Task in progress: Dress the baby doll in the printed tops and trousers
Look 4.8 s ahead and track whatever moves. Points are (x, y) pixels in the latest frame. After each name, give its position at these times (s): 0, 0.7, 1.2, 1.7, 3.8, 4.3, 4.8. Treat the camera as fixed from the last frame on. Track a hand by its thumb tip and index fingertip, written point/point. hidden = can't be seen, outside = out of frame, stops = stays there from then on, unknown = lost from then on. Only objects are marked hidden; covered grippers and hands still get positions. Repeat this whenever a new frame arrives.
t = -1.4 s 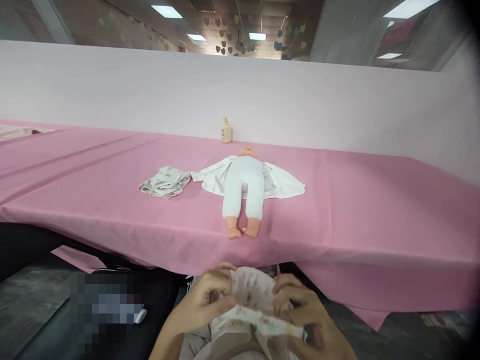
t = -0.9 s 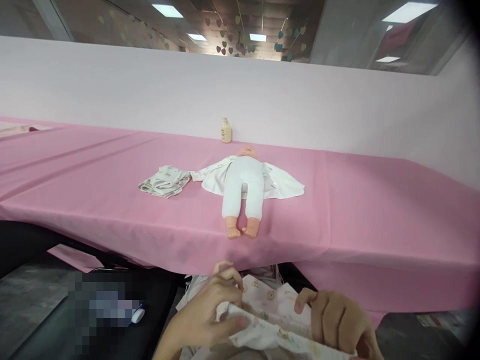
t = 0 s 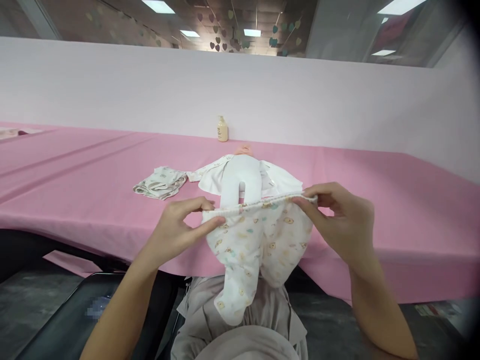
printed baby trousers: (257, 245) (264, 262) (260, 271) (251, 271) (287, 262) (313, 248) (281, 285)
left hand: (223, 217)/(212, 219) (276, 295)/(277, 257) (253, 262)/(253, 253) (242, 250)/(236, 234) (282, 313)/(273, 254) (293, 332)/(298, 295) (266, 273)/(282, 266)
right hand: (294, 202)/(303, 200) (282, 266)/(280, 244) (276, 250)/(268, 243) (264, 255)/(262, 254) unknown

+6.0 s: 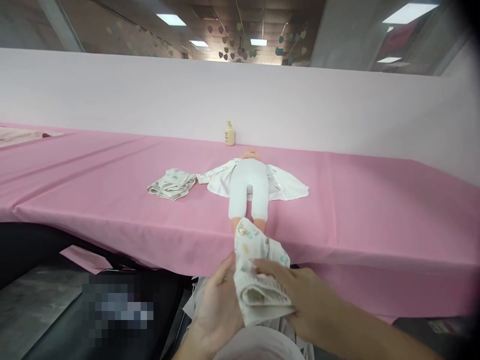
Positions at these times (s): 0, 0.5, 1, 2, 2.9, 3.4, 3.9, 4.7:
printed baby trousers: (259, 272) (206, 142) (196, 165) stops
printed baby top: (273, 183) (273, 183) (226, 180) (270, 183) (232, 188) (233, 192) (238, 189) (246, 184)
baby doll: (249, 181) (249, 181) (249, 181) (259, 185) (258, 187) (259, 185) (257, 184) (253, 186)
left hand: (236, 252)/(267, 250) (197, 259)/(223, 240) (199, 260)/(214, 248) (233, 171)/(236, 164) (219, 183)/(218, 176) (218, 180)/(221, 175) unknown
right hand: (285, 297)/(254, 265) (200, 130)/(199, 124) (227, 168)/(229, 163) (247, 176)/(243, 172) (231, 182)/(226, 177) (230, 176)/(225, 172) (236, 169)/(230, 162) (246, 162)/(245, 157)

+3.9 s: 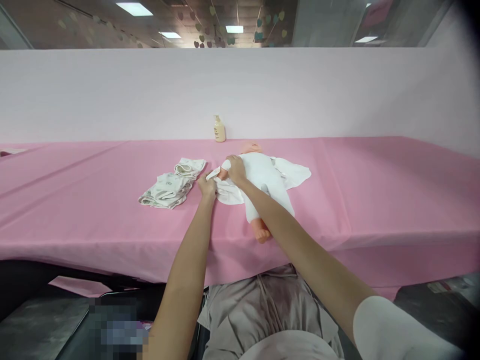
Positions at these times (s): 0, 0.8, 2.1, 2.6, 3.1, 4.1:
printed baby top: (239, 187) (247, 180) (278, 174) (282, 174) (280, 179) (279, 183)
baby doll: (259, 179) (255, 182) (263, 174) (255, 164) (246, 153) (217, 156)
right hand: (234, 166)/(226, 159) (243, 157)/(241, 152) (274, 176)/(275, 166) (295, 175)/(292, 165) (286, 162)/(283, 160) (228, 156)/(227, 155)

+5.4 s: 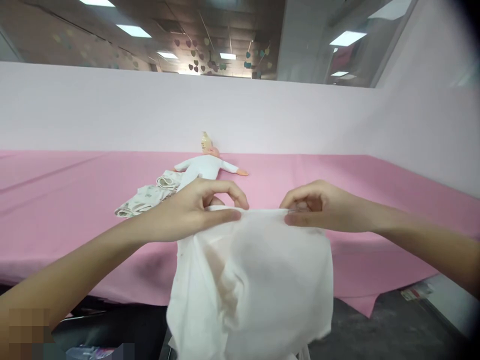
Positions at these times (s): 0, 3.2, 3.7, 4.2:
printed baby top: (253, 280) (239, 300) (238, 279) (245, 241)
left hand: (241, 210)/(239, 211) (204, 286)/(200, 297) unknown
right hand: (284, 222)/(281, 224) (263, 261)/(266, 279) (266, 261)/(297, 255) (246, 219)/(265, 218)

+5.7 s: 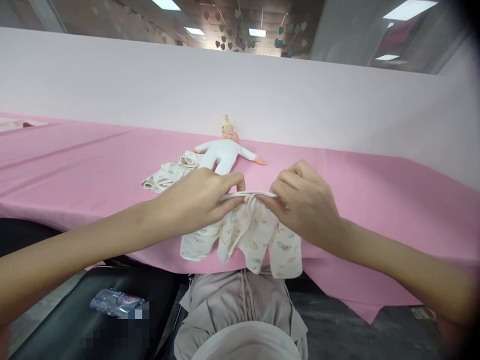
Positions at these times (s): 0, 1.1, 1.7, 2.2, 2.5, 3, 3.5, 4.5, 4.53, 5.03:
printed baby top: (249, 232) (261, 256) (251, 260) (241, 222) (256, 224) (269, 217) (269, 250) (234, 232) (234, 232) (230, 245)
left hand: (245, 198)/(235, 199) (251, 229)/(258, 221) (256, 221)/(255, 222) (239, 197)/(235, 182) (235, 202)/(226, 193) (227, 205)/(213, 203) (222, 205)/(212, 215) (255, 179)/(222, 195) (253, 177)/(221, 193) (254, 185)/(245, 210)
right hand: (259, 199)/(278, 205) (268, 226)/(261, 219) (255, 235)/(261, 221) (277, 235)/(270, 230) (310, 222)/(297, 215) (326, 217)/(307, 209) (320, 257)/(307, 265) (259, 255)/(262, 259) (261, 255)/(263, 260) (231, 274)/(233, 244)

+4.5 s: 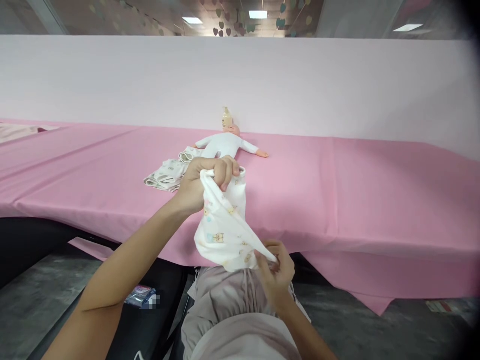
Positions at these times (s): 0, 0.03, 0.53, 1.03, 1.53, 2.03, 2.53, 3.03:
printed baby top: (227, 228) (227, 228) (223, 241) (245, 274) (237, 274) (242, 258) (241, 252) (245, 259)
left hand: (237, 172)/(210, 190) (236, 170)/(210, 187) (242, 178)/(237, 205) (247, 261)/(246, 227) (232, 266)/(240, 243) (242, 257)/(232, 234) (239, 253)/(232, 232) (237, 260)/(237, 251)
right hand: (256, 250)/(259, 254) (258, 249)/(261, 254) (227, 269)/(230, 239) (258, 243)/(252, 231) (264, 240)/(256, 236) (252, 249)/(249, 235) (263, 281)/(251, 231) (255, 261)/(259, 233)

